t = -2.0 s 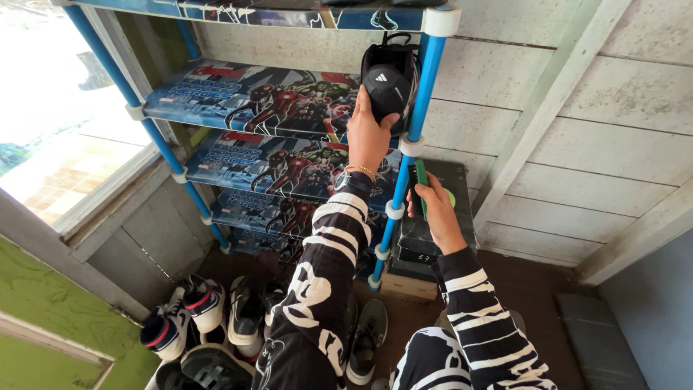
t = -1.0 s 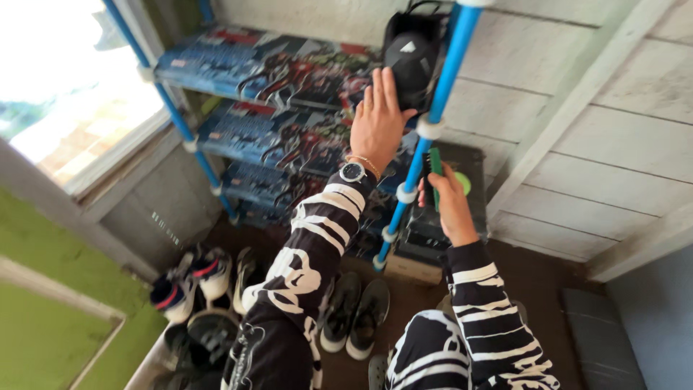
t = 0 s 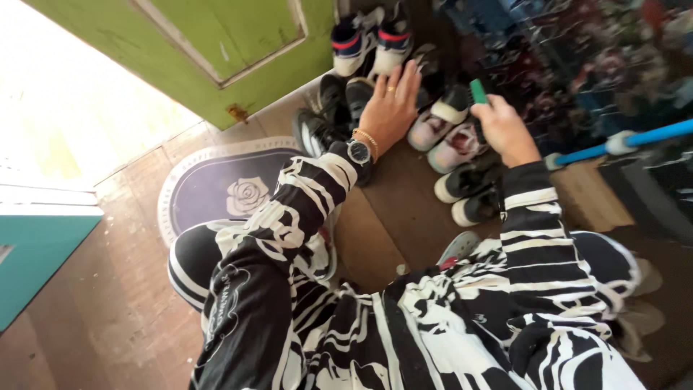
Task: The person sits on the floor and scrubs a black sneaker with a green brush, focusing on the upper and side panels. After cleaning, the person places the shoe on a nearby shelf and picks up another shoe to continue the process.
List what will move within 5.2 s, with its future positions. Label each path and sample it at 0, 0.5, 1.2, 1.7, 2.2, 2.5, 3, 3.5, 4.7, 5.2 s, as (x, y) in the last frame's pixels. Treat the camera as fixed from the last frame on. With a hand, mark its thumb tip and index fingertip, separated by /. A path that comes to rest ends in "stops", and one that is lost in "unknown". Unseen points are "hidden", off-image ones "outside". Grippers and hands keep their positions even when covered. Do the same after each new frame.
green scrubbing brush: (479, 97) (417, 162) (408, 212) (399, 237) (389, 252) (381, 251) (372, 233) (349, 245) (303, 301) (297, 293)
black sneaker with white stripes: (323, 138) (313, 147) (297, 193) (285, 221) (277, 242) (280, 256) (289, 288) (293, 302) (267, 321) (279, 330)
left hand: (410, 105)/(413, 72) (356, 156)/(342, 156) (359, 205)/(343, 196) (289, 210)/(307, 201) (280, 248)/(286, 236) (285, 263)/(292, 249) (321, 267)/(323, 279) (306, 319)/(307, 297) (273, 302)/(287, 295) (276, 312)/(292, 304)
right hand: (475, 103)/(476, 95) (416, 174)/(426, 147) (406, 226)/(416, 200) (398, 249)/(406, 224) (388, 264)/(393, 241) (380, 262)/(385, 236) (366, 234)/(362, 219) (350, 236)/(332, 237) (312, 312)/(294, 293) (308, 303)/(286, 295)

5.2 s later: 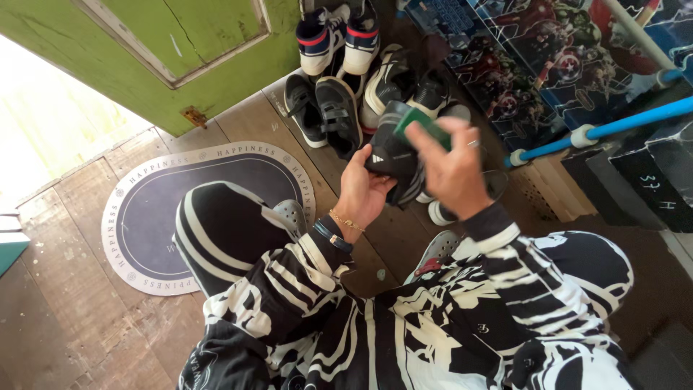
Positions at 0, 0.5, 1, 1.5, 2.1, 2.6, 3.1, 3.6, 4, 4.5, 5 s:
green scrubbing brush: (423, 130) (417, 131) (399, 156) (387, 173) (392, 177) (414, 144) (438, 133) (421, 139) (410, 142) (408, 145) (414, 141)
black sneaker with white stripes: (395, 155) (393, 153) (387, 144) (385, 149) (383, 151) (381, 158) (382, 157) (382, 161) (378, 161) (376, 156) (374, 155)
left hand: (367, 147)/(385, 149) (366, 150)/(382, 150) (360, 152)/(373, 153) (356, 157)/(366, 162) (356, 158)/(366, 162) (356, 158)/(366, 162) (359, 157)/(365, 166) (359, 160)/(366, 168) (360, 162)/(371, 167) (357, 159)/(367, 163) (351, 160)/(359, 161)
right hand: (426, 148)/(412, 124) (423, 153)/(404, 129) (403, 174)/(383, 157) (390, 197)/(375, 171) (394, 197)/(377, 176) (413, 169)/(411, 132) (433, 158)/(423, 124) (423, 158)/(407, 132) (413, 164)/(394, 139) (405, 170)/(395, 142) (415, 167)/(409, 133)

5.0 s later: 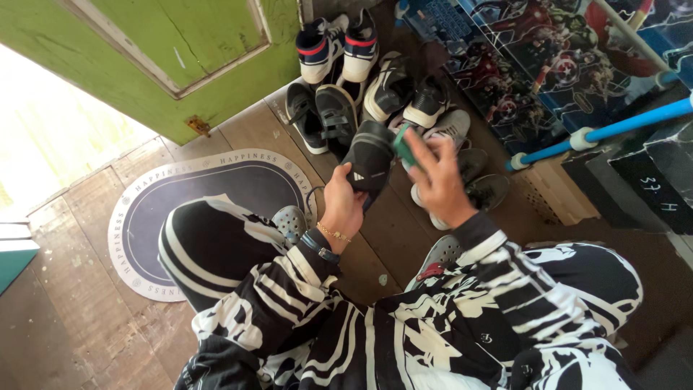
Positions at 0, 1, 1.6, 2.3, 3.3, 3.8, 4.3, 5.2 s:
green scrubbing brush: (408, 146) (428, 137) (420, 138) (386, 181) (434, 134) (429, 138) (428, 142) (388, 170)
black sneaker with white stripes: (370, 160) (375, 165) (378, 164) (384, 153) (368, 166) (359, 163) (361, 162) (357, 171)
left hand: (347, 166)/(355, 167) (346, 164)/(356, 168) (355, 169)/(365, 168) (357, 167)/(370, 165) (384, 179)/(380, 174) (383, 186)/(379, 180) (387, 187)/(381, 178) (383, 183)/(380, 173)
right hand: (410, 173)/(403, 139) (424, 161)/(413, 128) (418, 163)/(409, 132) (389, 201)/(370, 182) (429, 156)/(417, 127) (431, 159)/(413, 134) (429, 162)/(414, 136) (393, 192)/(379, 163)

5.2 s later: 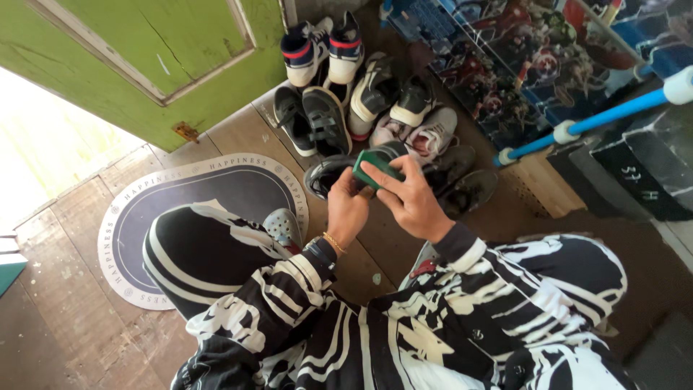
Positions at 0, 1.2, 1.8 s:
right hand: (382, 192)/(367, 163) (387, 184)/(375, 151) (391, 182)/(377, 150)

